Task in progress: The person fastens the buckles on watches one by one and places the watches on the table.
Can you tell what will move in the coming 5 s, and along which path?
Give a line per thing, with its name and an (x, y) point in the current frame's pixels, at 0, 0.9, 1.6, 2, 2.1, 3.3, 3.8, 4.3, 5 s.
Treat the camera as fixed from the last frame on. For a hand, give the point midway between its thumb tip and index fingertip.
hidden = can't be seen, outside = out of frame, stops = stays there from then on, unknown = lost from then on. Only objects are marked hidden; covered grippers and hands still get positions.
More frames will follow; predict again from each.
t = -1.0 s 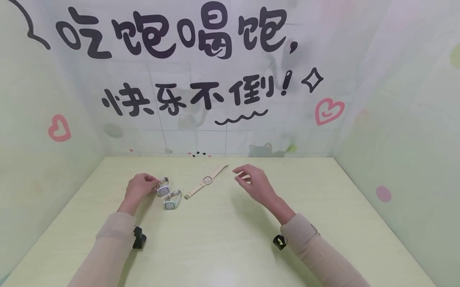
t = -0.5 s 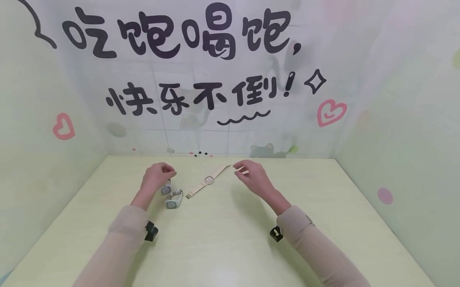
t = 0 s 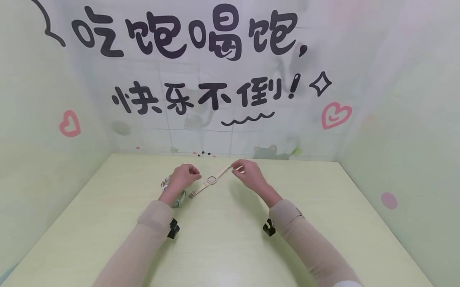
pale pink watch: (212, 180) (212, 180) (217, 178) (221, 174) (223, 174) (224, 170) (227, 175) stops
left hand: (193, 175) (197, 187) (205, 186) (208, 184) (210, 183) (216, 175) (210, 167) (206, 159) (201, 157)
right hand: (226, 168) (222, 168) (225, 165) (229, 159) (230, 158) (229, 153) (230, 155) (237, 155) (237, 158)

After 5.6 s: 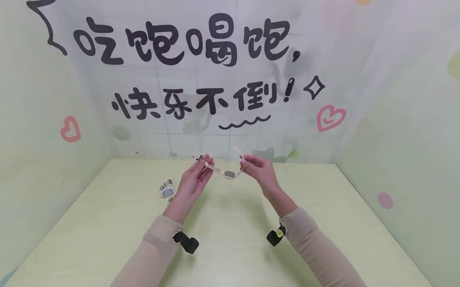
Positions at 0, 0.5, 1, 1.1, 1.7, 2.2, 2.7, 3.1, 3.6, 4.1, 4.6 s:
pale pink watch: (229, 175) (229, 175) (228, 176) (228, 176) (229, 177) (229, 179) (229, 180) (228, 181) (229, 182) (229, 184) (229, 187)
left hand: (200, 158) (202, 157) (203, 158) (204, 159) (208, 161) (211, 163) (211, 164) (212, 166) (214, 167) stops
right hand: (235, 160) (234, 161) (233, 163) (233, 163) (231, 164) (229, 165) (226, 165) (225, 167) stops

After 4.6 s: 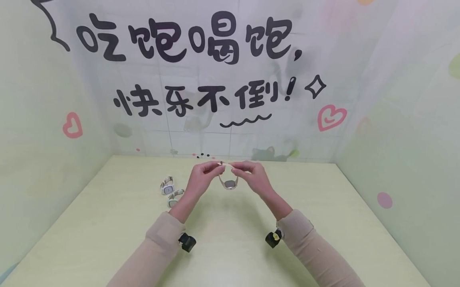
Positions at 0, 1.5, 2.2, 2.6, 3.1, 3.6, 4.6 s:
left hand: (218, 166) (226, 170) (226, 172) (227, 172) (225, 178) (226, 178) (222, 172)
right hand: (225, 167) (223, 168) (225, 171) (226, 169) (228, 164) (233, 161) (230, 167)

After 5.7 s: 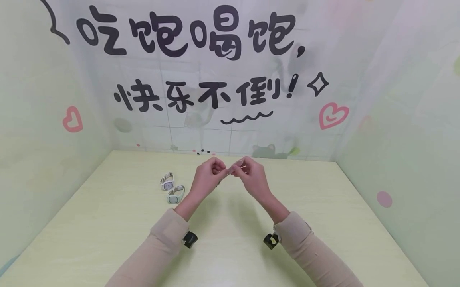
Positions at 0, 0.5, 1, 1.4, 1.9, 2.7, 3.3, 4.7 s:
pale pink watch: (227, 173) (228, 170) (230, 172) (230, 171) (225, 175) (225, 174) (225, 184) (222, 184)

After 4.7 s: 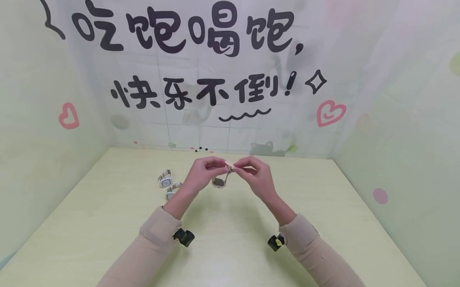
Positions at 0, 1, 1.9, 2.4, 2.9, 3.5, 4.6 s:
left hand: (221, 166) (219, 168) (220, 170) (222, 172) (218, 170) (212, 168) (215, 170)

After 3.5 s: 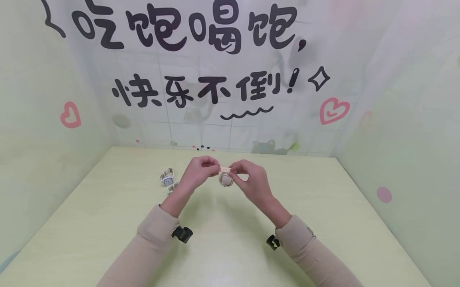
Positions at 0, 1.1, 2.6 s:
pale pink watch: (226, 179) (225, 176) (223, 169)

